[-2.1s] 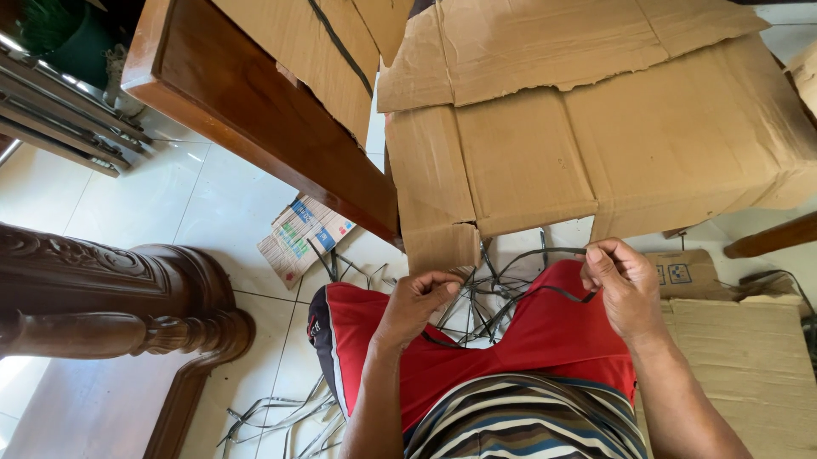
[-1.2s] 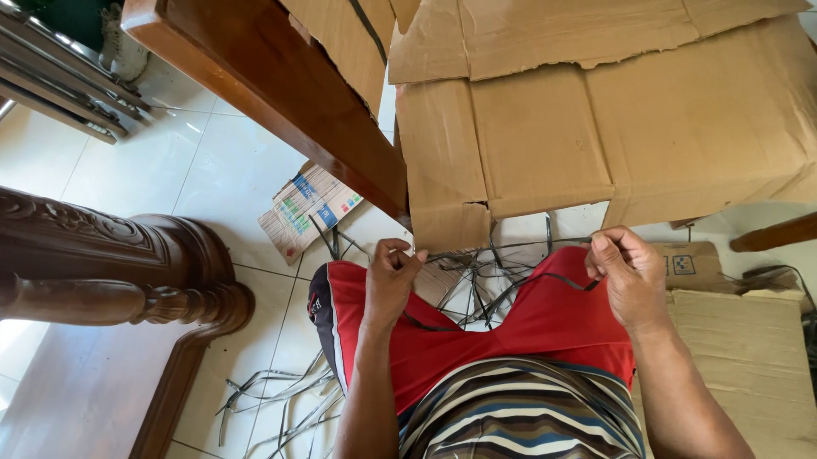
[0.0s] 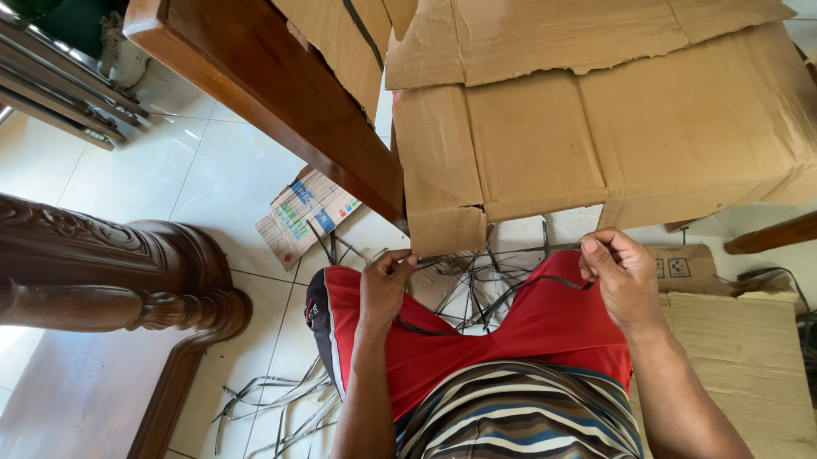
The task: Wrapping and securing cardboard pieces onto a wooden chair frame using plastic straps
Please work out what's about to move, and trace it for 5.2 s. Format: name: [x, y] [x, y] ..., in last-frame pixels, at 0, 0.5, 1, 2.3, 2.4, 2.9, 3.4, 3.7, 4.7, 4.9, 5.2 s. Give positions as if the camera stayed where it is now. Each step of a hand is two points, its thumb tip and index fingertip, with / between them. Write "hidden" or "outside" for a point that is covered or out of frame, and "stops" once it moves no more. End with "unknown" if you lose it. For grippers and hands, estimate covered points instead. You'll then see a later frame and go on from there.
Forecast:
black plastic strap: [511, 251] [510, 252] [508, 251] [520, 248] [521, 247] [517, 246] [517, 252] [522, 249] [546, 264] [570, 265] [546, 299]
left hand: [414, 256]/[414, 252] [413, 256]/[415, 259] [407, 253]/[410, 261] [486, 302]/[488, 280] [484, 289]/[489, 277] [440, 252]/[462, 257] [504, 255]/[529, 266] [513, 246]/[531, 251] [514, 271]/[524, 273] [522, 287]/[521, 301] [516, 286]/[521, 295]
right hand: [586, 240]/[581, 246] [585, 238]/[579, 245] [580, 240]/[576, 246] [587, 234]/[580, 243] [587, 234]/[581, 242] [587, 235]/[580, 244] [544, 256]/[538, 266] [556, 259]/[545, 266] [618, 248]/[602, 231] [662, 231]/[665, 212] [697, 216]/[706, 179]

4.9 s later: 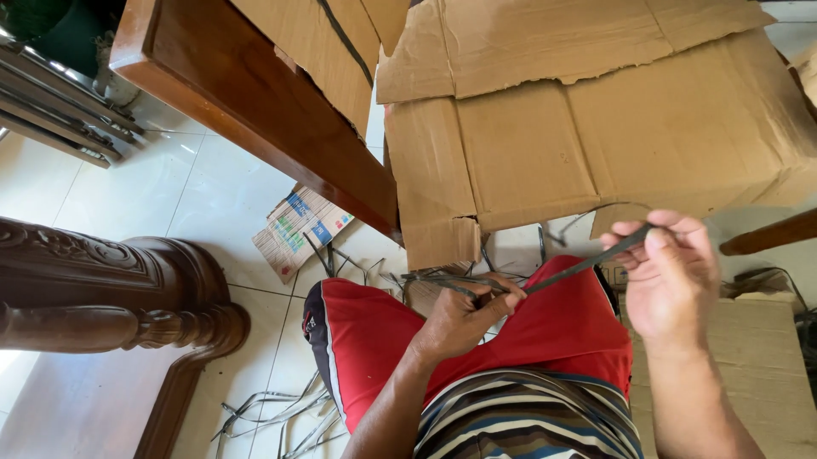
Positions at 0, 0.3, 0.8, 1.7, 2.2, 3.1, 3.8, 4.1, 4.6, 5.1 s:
black plastic strap: [562, 274] [540, 309] [451, 268] [510, 298] [472, 302] [506, 313] [510, 309] [507, 315] [522, 305] [593, 242]
left hand: [515, 297]/[515, 311] [510, 296]/[515, 305] [458, 269]/[465, 264] [496, 305]/[503, 300] [504, 316]/[511, 307] [526, 340]/[521, 351] [522, 335]/[511, 346] [524, 334]/[511, 348] [518, 337]/[518, 335] [543, 335]/[551, 281]
right hand: [651, 237]/[653, 219] [684, 222]/[692, 185] [522, 289]/[513, 250] [563, 253]/[550, 240] [560, 267]/[540, 248] [510, 303]/[495, 275] [522, 277]/[501, 284] [503, 285]/[498, 309] [574, 277]/[546, 267] [595, 266]/[596, 188]

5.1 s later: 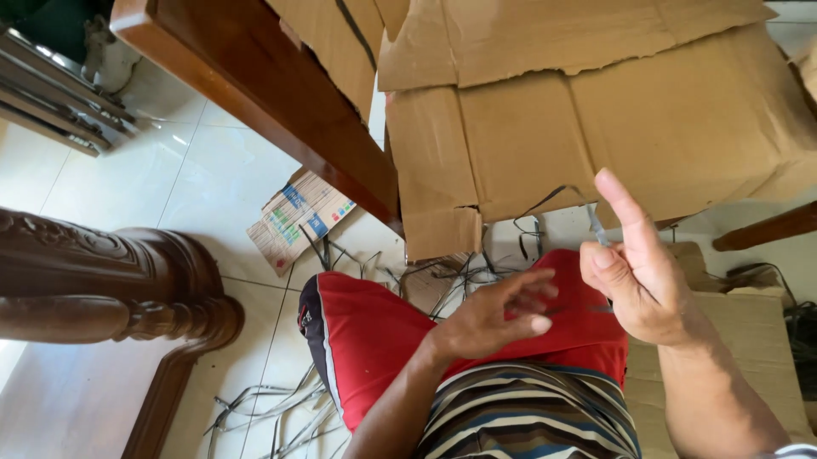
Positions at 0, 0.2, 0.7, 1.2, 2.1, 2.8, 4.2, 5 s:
black plastic strap: [597, 232] [586, 237] [570, 216] [610, 246] [577, 170] [560, 152] [572, 142] [554, 118]
left hand: [544, 325]/[552, 273] [565, 269]/[568, 202] [582, 233]/[578, 268] [563, 288]/[569, 303] [520, 297]/[514, 321] [524, 255]/[543, 270] [528, 256]/[538, 258] [524, 221]/[510, 185]
right hand: [600, 255]/[601, 177] [588, 261]/[575, 188] [610, 238]/[574, 211] [677, 140]/[644, 136] [603, 41]/[587, 25] [573, 84]/[589, 63] [604, 28]/[594, 40] [646, 13]/[644, 12]

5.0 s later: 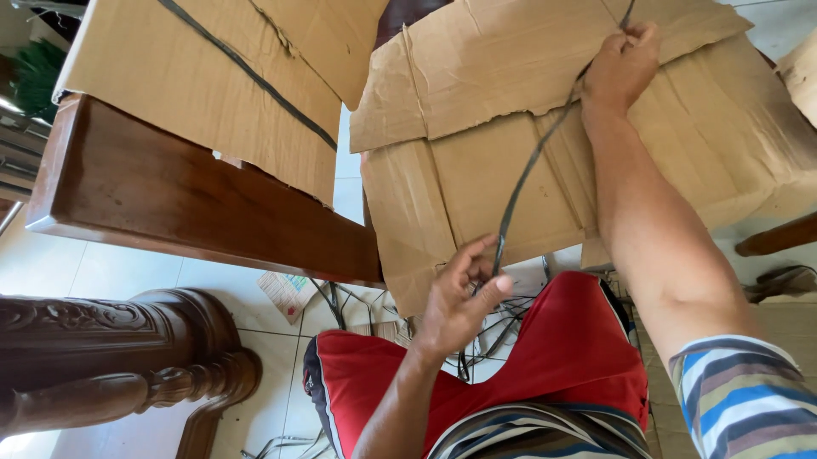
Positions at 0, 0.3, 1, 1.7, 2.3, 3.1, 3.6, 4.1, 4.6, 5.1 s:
black plastic strap: [536, 156] [550, 153] [536, 132] [529, 135] [525, 137] [522, 161] [529, 153] [518, 149] [543, 149] [513, 132]
left hand: [509, 280]/[496, 236] [500, 237]/[502, 215] [506, 227]/[506, 200] [508, 233]/[509, 203] [526, 256]/[532, 239] [525, 242]/[533, 225] [522, 235]/[529, 219] [509, 232]/[517, 200] [520, 239]/[517, 201] [523, 244]/[518, 204]
right hand: [622, 32]/[620, 31] [588, 52]/[580, 28] [553, 29]/[539, 10] [577, 2]/outside [526, 5]/outside [543, 281]/[551, 268] [523, 268]/[540, 255] [528, 246]/[524, 212] [538, 161]/[528, 134] [506, 132]/[491, 114]

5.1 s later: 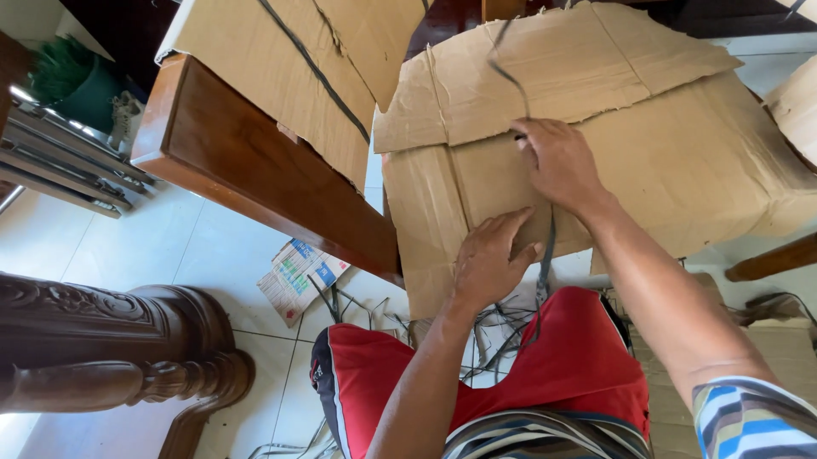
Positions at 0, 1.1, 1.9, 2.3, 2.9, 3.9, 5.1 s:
black plastic strap: [526, 147] [538, 168] [524, 170] stops
cardboard-wrapped wooden chair: [483, 164] [483, 164] [483, 164] [483, 164] [483, 164] [486, 161] [542, 159]
left hand: [536, 245]/[532, 208] [538, 250]/[540, 228] [534, 248]/[529, 230] [527, 243]/[529, 224] [262, 261]/[279, 256] [294, 194]/[315, 185] [440, 245]/[474, 256]
right hand: [523, 143]/[510, 127] [537, 115]/[541, 95] [510, 178]/[518, 152] [535, 185]/[545, 150] [721, 252]/[765, 236] [611, 224]/[685, 220] [684, 169]/[722, 130]

